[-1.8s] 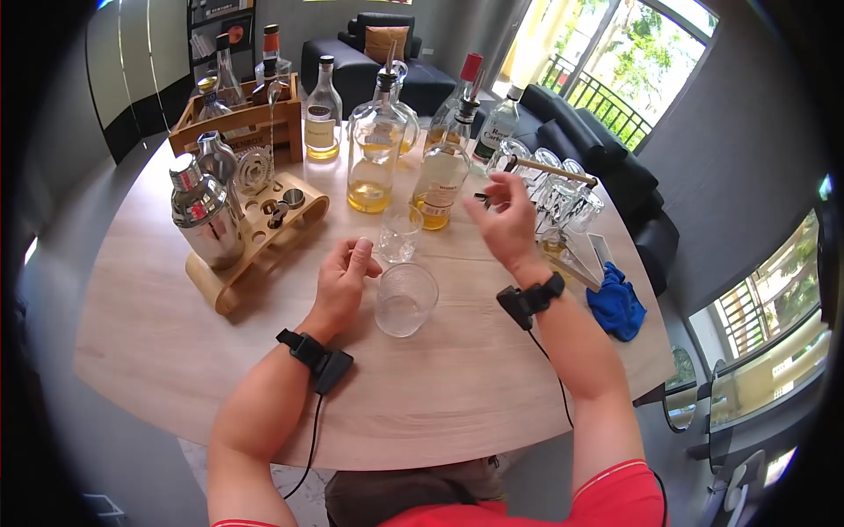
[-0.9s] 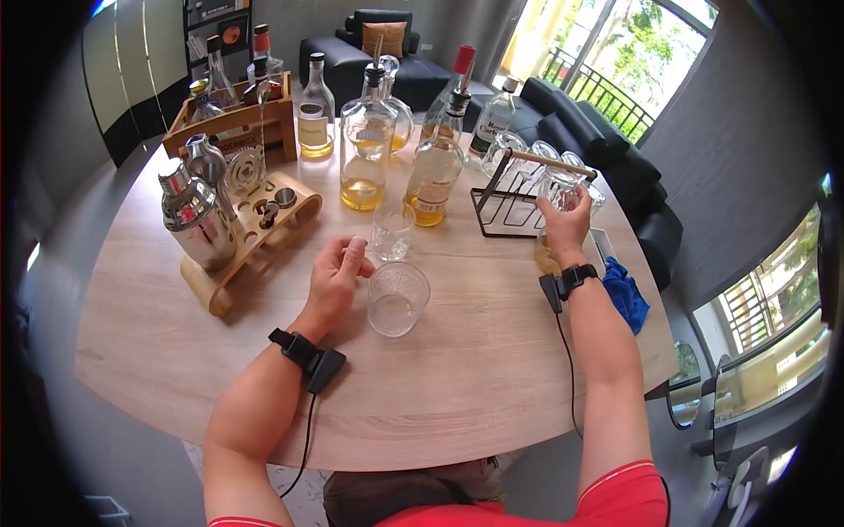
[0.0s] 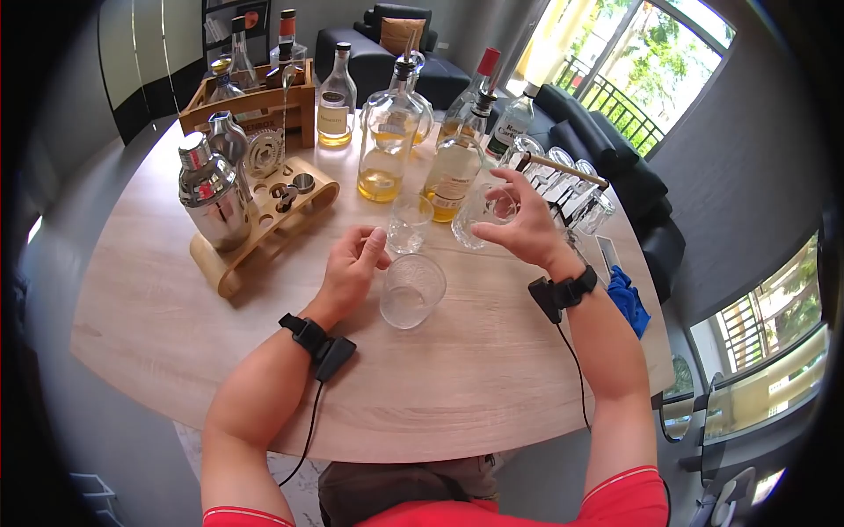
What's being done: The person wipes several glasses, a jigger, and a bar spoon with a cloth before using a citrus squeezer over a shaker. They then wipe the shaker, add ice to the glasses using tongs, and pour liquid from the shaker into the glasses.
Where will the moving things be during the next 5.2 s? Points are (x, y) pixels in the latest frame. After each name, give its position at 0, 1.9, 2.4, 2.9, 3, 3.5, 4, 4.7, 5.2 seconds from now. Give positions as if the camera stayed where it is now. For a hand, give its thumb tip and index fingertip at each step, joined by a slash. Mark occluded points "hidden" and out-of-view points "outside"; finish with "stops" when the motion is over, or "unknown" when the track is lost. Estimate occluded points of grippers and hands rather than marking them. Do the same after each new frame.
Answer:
clear drinking glass: (483, 216) (457, 234) stops
clear drinking glass: (589, 215) (589, 179) (486, 272) (466, 277) stops
clear drinking glass: (522, 155) (522, 155) (522, 155) (522, 155) (522, 155) (513, 157) (578, 94) (502, 241) (499, 241)
right hand: (477, 229)/(494, 171) (576, 195)/(595, 168) (476, 283)/(497, 234) (508, 222)/(534, 197) (538, 176)/(560, 161) (510, 149)/(529, 152) (585, 96)/(607, 100) (483, 258)/(506, 228) (584, 162)/(606, 154)

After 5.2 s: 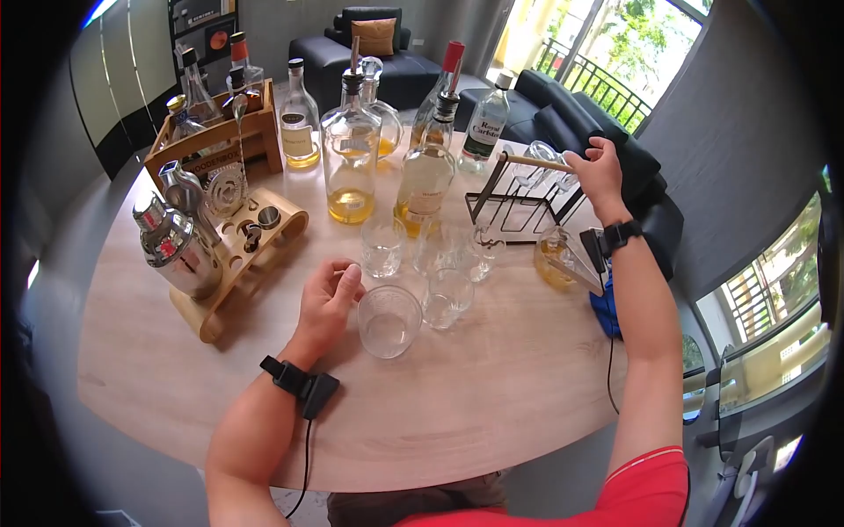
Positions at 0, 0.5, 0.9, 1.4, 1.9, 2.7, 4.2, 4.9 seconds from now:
clear drinking glass: (564, 171) (563, 161) (635, 121) (497, 305) (490, 302) stops
clear drinking glass: (535, 163) (535, 163) (535, 163) (535, 163) (535, 163) (595, 106) (504, 267) (504, 267)
blue cloth: (605, 307) (605, 307) (605, 307) (605, 307) (605, 307) (605, 307) (619, 305) (638, 358)
left hand: (356, 270)/(360, 269) (358, 274)/(359, 270) (358, 274)/(361, 268) (357, 272)/(359, 267) (362, 273)/(363, 268) (362, 275)/(362, 269) (356, 271)/(361, 270) (325, 262)/(330, 261)
right hand: (568, 154)/(592, 142) (562, 163)/(574, 160) (628, 131)/(644, 125) (479, 329)/(501, 281) (555, 178)/(577, 157) (600, 113)/(617, 107) (622, 280)/(632, 275) (678, 310)/(668, 325)

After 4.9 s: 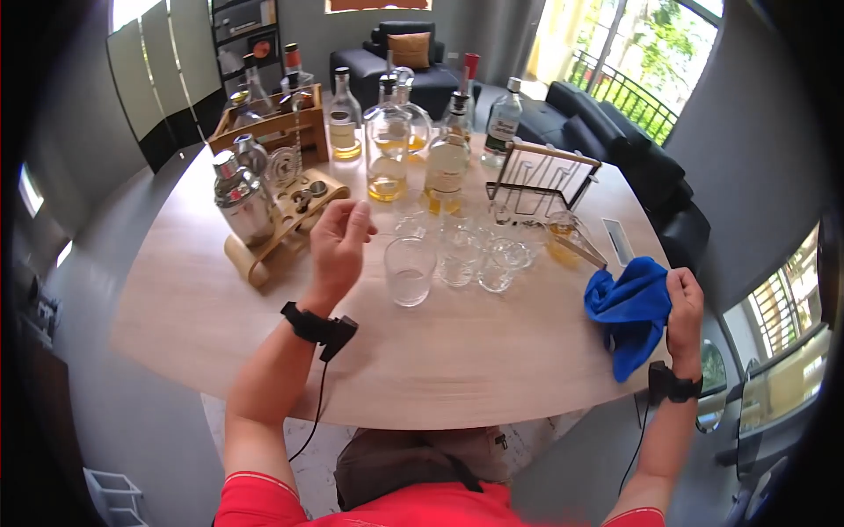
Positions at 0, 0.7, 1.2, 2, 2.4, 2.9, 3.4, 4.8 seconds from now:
clear drinking glass: (497, 267) (497, 267) (497, 267) (501, 264) (509, 271) (514, 311) (492, 313) (483, 318)
blue cloth: (630, 311) (403, 350) (376, 341) (414, 345) (449, 324) (478, 308) (427, 322) (407, 325)
left hand: (361, 210)/(366, 212) (407, 332)/(404, 275) (374, 354)/(398, 315) (421, 374)/(438, 334) (407, 317)/(412, 308) (482, 338)/(494, 300) (473, 363)/(489, 330) (453, 360)/(473, 348)
right hand: (670, 269)/(662, 285) (471, 303)/(467, 292) (535, 271)/(550, 250) (494, 290)/(510, 259) (499, 296)/(515, 270) (509, 338)/(493, 294) (497, 342)/(484, 296) (489, 345)/(483, 290)

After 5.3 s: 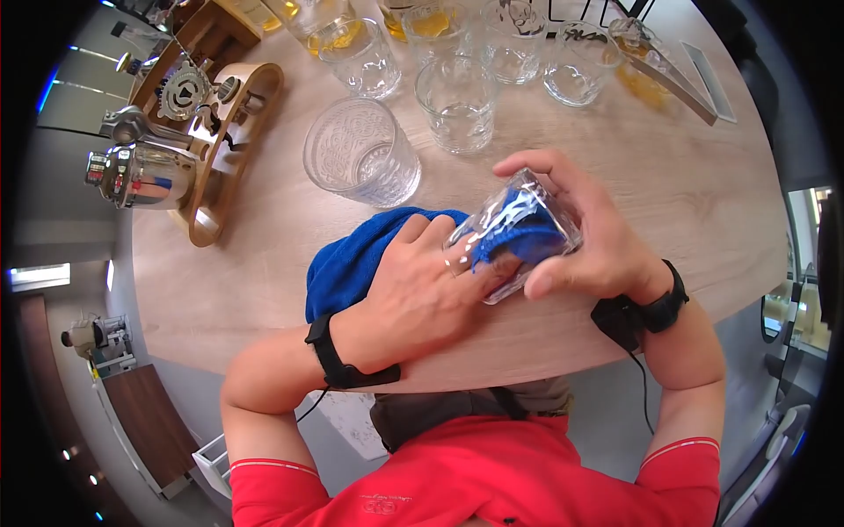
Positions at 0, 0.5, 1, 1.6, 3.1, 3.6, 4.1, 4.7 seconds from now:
clear drinking glass: (513, 237) (520, 229) (571, 185) (531, 250) (556, 224) hidden outside outside
blue cloth: (382, 260) (387, 263) (452, 264) (410, 269) (415, 273) (417, 272) (413, 266) (408, 271)
left hand: (477, 284)/(521, 253) (487, 300)/(540, 246) (466, 282)/(465, 227) (468, 262)/(458, 174) (472, 264)/(471, 211) (483, 270)/(477, 229) (489, 273)/(477, 232) (485, 277)/(480, 216)
right hand: (517, 289)/(499, 165) (529, 295)/(505, 151) (590, 175)/(551, 127) (532, 307)/(493, 188) (581, 280)/(551, 135) unknown

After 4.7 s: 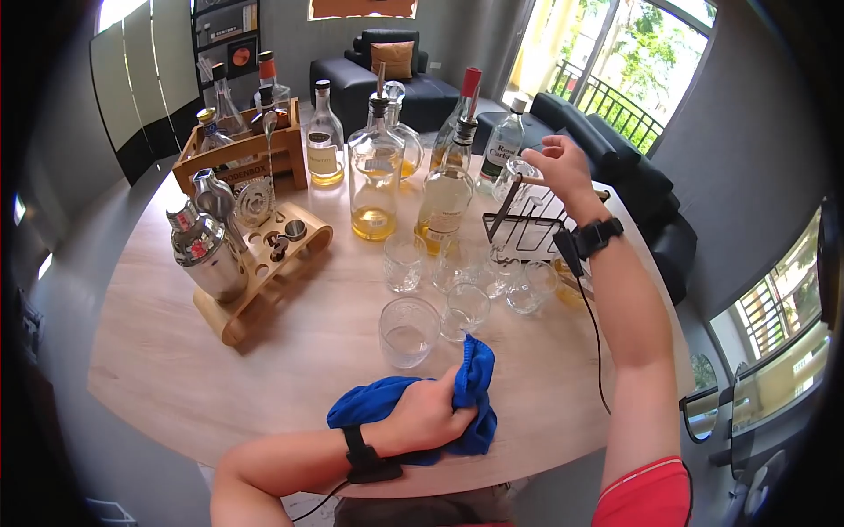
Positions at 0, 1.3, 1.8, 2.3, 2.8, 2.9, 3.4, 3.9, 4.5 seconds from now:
clear drinking glass: (531, 286) (504, 370) (497, 377) (492, 380) (482, 381) (480, 380) (485, 380) (501, 358) (513, 344)
blue cloth: (422, 406) (460, 396) (429, 410) (429, 405) (425, 404) (426, 404) (424, 404) (440, 412) (430, 410)
left hand: (473, 409)/(470, 376) (459, 388)/(468, 371) (465, 435)/(480, 399) (470, 426)/(486, 387) (462, 426)/(476, 387) (466, 424)/(481, 386) (465, 425)/(474, 400) (478, 415)/(498, 364) (466, 413)/(499, 376)
right hand: (525, 160)/(546, 150) (513, 400)/(488, 341) (513, 403)/(484, 355) (507, 404)/(487, 350) (495, 408)/(473, 352) (492, 408)/(472, 355) (492, 400)/(477, 354) (509, 374)/(492, 329) (526, 355)/(514, 312)

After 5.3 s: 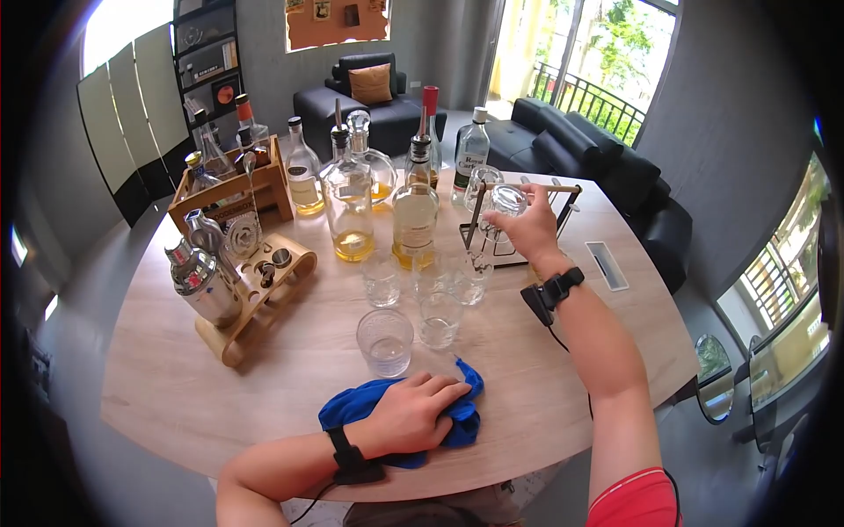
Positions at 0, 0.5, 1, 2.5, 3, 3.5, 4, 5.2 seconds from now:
clear drinking glass: (473, 278) (473, 278) (476, 279) (479, 374) (478, 374) (485, 357) (470, 377) (469, 372)
blue cloth: (402, 411) (402, 413) (407, 413) (413, 415) (416, 414) (412, 409) (396, 410) (384, 408)
left hand: (444, 417)/(467, 388) (444, 418)/(468, 387) (451, 409)/(459, 380) (451, 417)/(472, 388) (448, 400)/(436, 390) (464, 423)/(468, 376) (456, 426)/(468, 382) (438, 418)/(465, 382)
right hand: (487, 213)/(524, 187) (510, 231)/(534, 212) (459, 297)/(478, 260) (485, 398)/(464, 355) (483, 400)/(465, 353) (489, 379)/(474, 337) (482, 403)/(460, 348) (477, 398)/(455, 343)

